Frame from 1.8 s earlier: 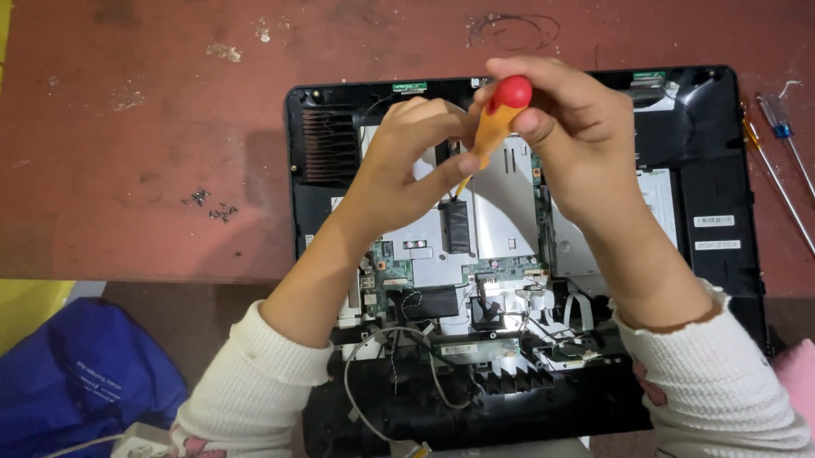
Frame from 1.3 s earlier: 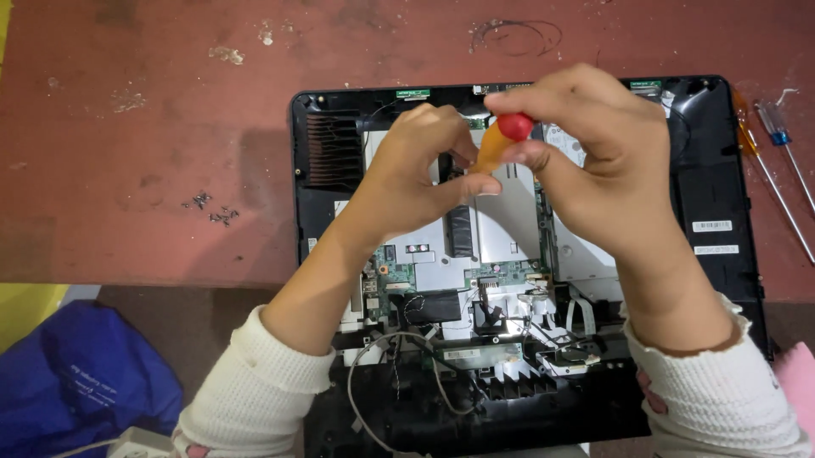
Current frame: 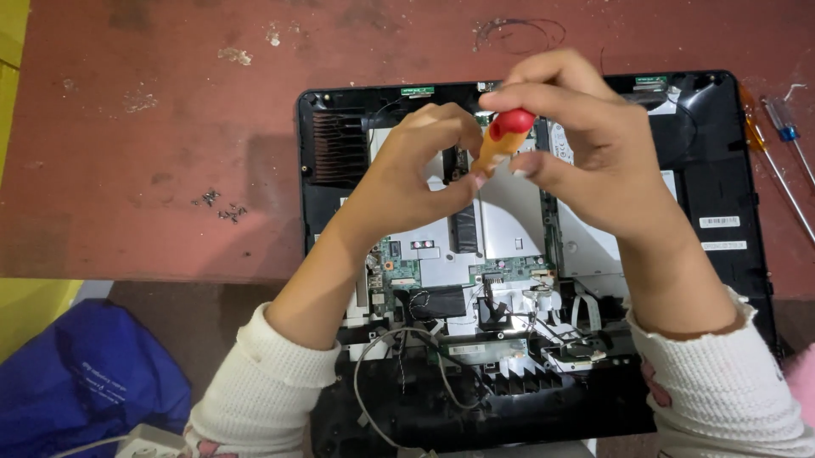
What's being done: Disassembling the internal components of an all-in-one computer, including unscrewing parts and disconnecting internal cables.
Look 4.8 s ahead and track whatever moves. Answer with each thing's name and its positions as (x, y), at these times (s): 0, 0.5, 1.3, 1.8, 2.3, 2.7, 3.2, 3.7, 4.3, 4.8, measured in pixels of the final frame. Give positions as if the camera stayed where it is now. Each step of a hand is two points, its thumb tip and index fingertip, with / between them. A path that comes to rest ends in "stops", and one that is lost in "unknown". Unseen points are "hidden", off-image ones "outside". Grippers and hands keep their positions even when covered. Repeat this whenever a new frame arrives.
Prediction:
orange screwdriver with red cap: (494, 148) (495, 142) (490, 144) (492, 148) (482, 155) (485, 155) (514, 176) (487, 219) (463, 256) (475, 248)
left hand: (480, 183)/(476, 162) (470, 175)/(479, 151) (487, 178)/(476, 169) (491, 183)/(486, 156) (499, 205)/(471, 160) (492, 190)/(466, 165) (407, 126)/(445, 93) (429, 117)/(448, 101) (450, 127)/(460, 120) (463, 139)/(464, 139)
right hand: (502, 173)/(489, 110) (525, 121)/(501, 97) (512, 132)/(483, 106) (509, 129)/(487, 114) (491, 148)/(477, 118) (484, 168)/(474, 128) (517, 173)/(523, 109) (487, 224)/(486, 187) (493, 257)/(452, 249) (488, 253)/(470, 241)

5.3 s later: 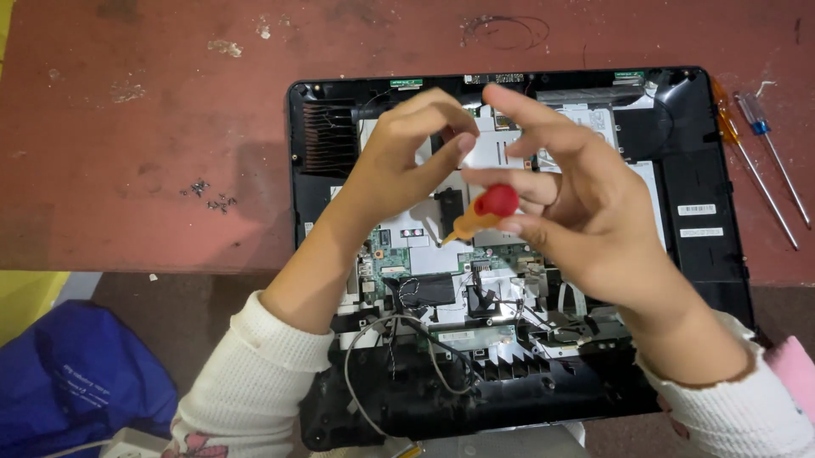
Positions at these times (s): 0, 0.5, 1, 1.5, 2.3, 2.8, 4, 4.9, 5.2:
orange screwdriver with red cap: (480, 215) (487, 193) (488, 197) (490, 196) (489, 193) (487, 194) (487, 211) stops
left hand: (473, 143)/(469, 144) (477, 215)/(475, 191) (478, 220)/(477, 196) (476, 219)/(479, 193) (475, 217)/(478, 193) (477, 220)/(478, 194) (477, 262)/(481, 211) (478, 258)/(473, 205) (478, 256)/(481, 207)
right hand: (505, 224)/(508, 164) (543, 186)/(553, 107) (536, 162)/(545, 123) (534, 171)/(545, 120) (539, 160)/(545, 122) (541, 157)/(545, 140) (532, 184)/(550, 149) (547, 167)/(544, 159) (523, 188)/(547, 163)

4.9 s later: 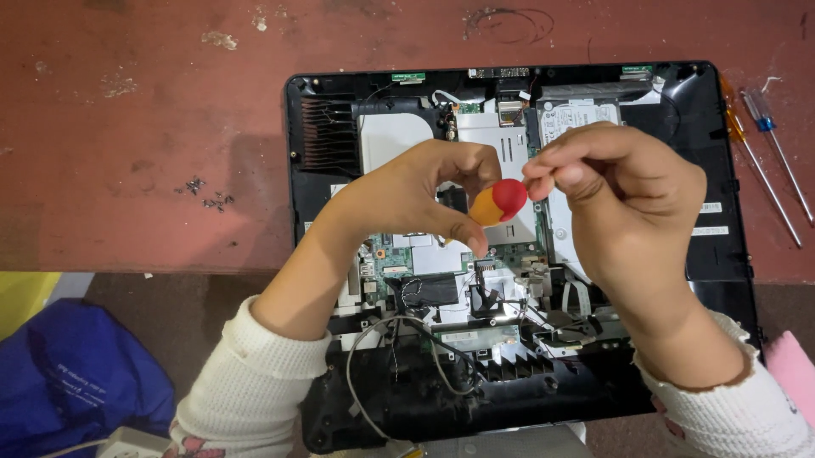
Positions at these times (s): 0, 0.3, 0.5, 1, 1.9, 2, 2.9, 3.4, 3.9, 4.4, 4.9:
orange screwdriver with red cap: (490, 207) (489, 206) (489, 209) (490, 198) (479, 212) (472, 225) (496, 204) (477, 226) (487, 209) (477, 195) (484, 200)
left hand: (481, 260)/(476, 205) (481, 257)/(484, 207) (481, 264)/(479, 209) (480, 241)/(495, 211) (467, 255)/(471, 213) (466, 265)/(470, 219) (469, 257)/(480, 216) (457, 257)/(477, 228) (467, 217)/(486, 207) (462, 247)/(476, 204) (473, 258)/(485, 212)
right hand: (554, 167)/(551, 158) (528, 188)/(554, 163) (560, 165)/(545, 152) (529, 195)/(502, 169) (494, 243)/(482, 202) (489, 229)/(477, 206) (489, 206)/(515, 151) (501, 249)/(492, 229) (518, 204)/(511, 182) (471, 235)/(466, 223) (492, 198)/(488, 168)

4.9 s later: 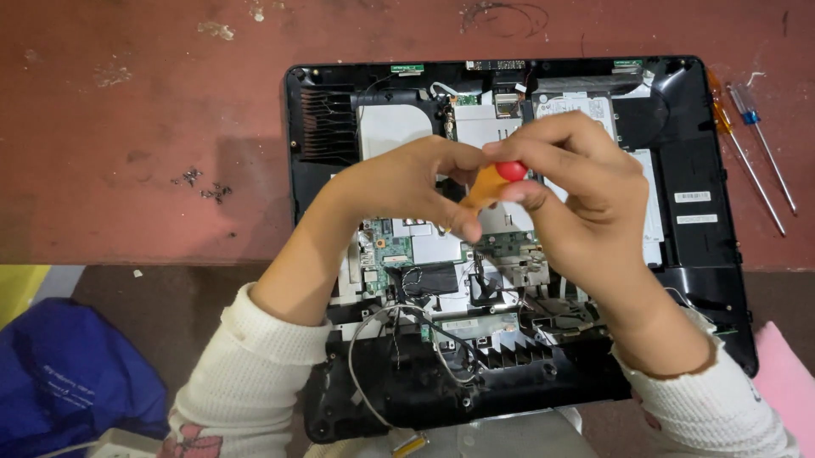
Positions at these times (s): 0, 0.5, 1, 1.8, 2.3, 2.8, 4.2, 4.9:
orange screwdriver with red cap: (486, 188) (492, 211) (492, 202) (491, 203) (484, 204) (485, 198) (490, 202) (480, 220)
left hand: (475, 246)/(486, 201) (476, 249)/(478, 208) (468, 234)/(484, 210) (467, 229)/(491, 212) (462, 235)/(474, 208) (465, 232)/(464, 200) (469, 234)/(471, 207) (458, 242)/(469, 226)
right hand: (495, 185)/(492, 155) (518, 225)/(489, 201) (522, 193)/(508, 190) (528, 200)/(511, 213) (552, 176)/(584, 139) (575, 172)/(597, 172) (578, 174)/(570, 159) (552, 238)/(482, 221)

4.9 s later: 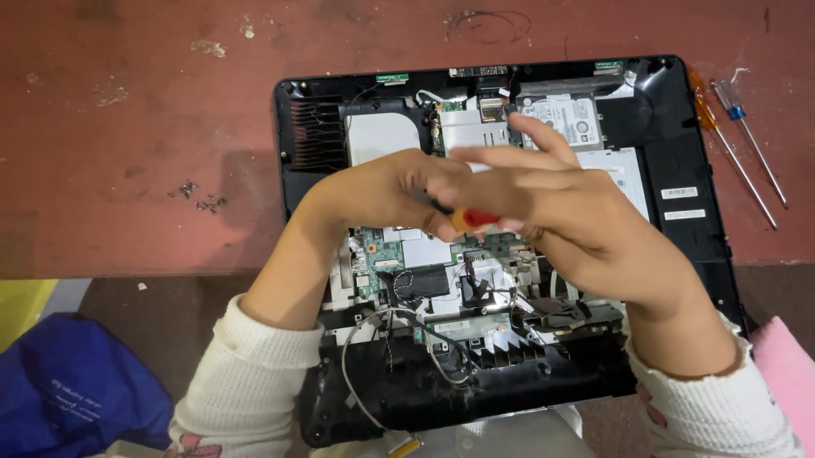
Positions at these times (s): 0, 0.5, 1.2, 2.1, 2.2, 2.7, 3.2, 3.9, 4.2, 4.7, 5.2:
orange screwdriver with red cap: (467, 220) (478, 207) (515, 198) (507, 195) (507, 192) (506, 218) (506, 207) (502, 198) (513, 172) (514, 180) (507, 179)
left hand: (448, 242)/(459, 226) (457, 239)/(480, 214) (499, 227)/(503, 201) (492, 227)/(488, 201) (490, 230)/(504, 190) (481, 251)/(488, 206) (495, 251)/(491, 214) (495, 243)/(483, 197) (502, 222)/(513, 188) (498, 214)/(510, 194) (495, 217)/(501, 199)
right hand: (536, 235)/(467, 221) (532, 205)/(490, 196) (521, 213)/(511, 176) (509, 212)/(503, 173) (512, 213)/(510, 162) (535, 197)/(509, 209) (549, 176)/(519, 157) (544, 214)/(508, 180) (523, 171)/(512, 142) (530, 165)/(522, 136) (519, 171)/(521, 130)

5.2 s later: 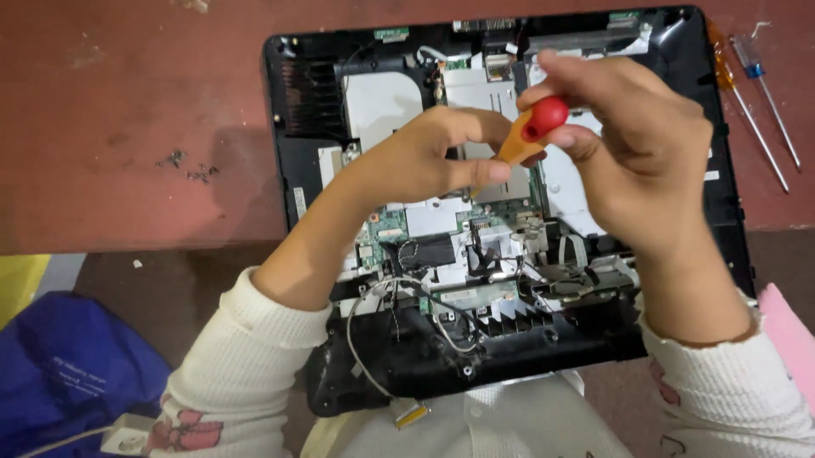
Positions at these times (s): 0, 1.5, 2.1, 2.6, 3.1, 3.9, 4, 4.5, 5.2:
orange screwdriver with red cap: (521, 140) (515, 183) (534, 168) (525, 162) (530, 159) (529, 186) (531, 180) (527, 177) (539, 163)
left hand: (506, 182)/(513, 164) (490, 218)/(501, 180) (515, 218)/(508, 167) (511, 215)/(520, 176) (515, 219)/(518, 173) (512, 234)/(500, 191) (516, 236)/(507, 187) (515, 224)/(508, 179) (512, 194)/(522, 177)
right hand: (536, 129)/(539, 82) (528, 196)/(516, 155) (526, 188)/(545, 128) (534, 174)/(552, 112) (538, 173)/(549, 124) (537, 213)/(536, 142) (526, 199)/(543, 133) (523, 189)/(542, 137) (549, 173)/(575, 113)

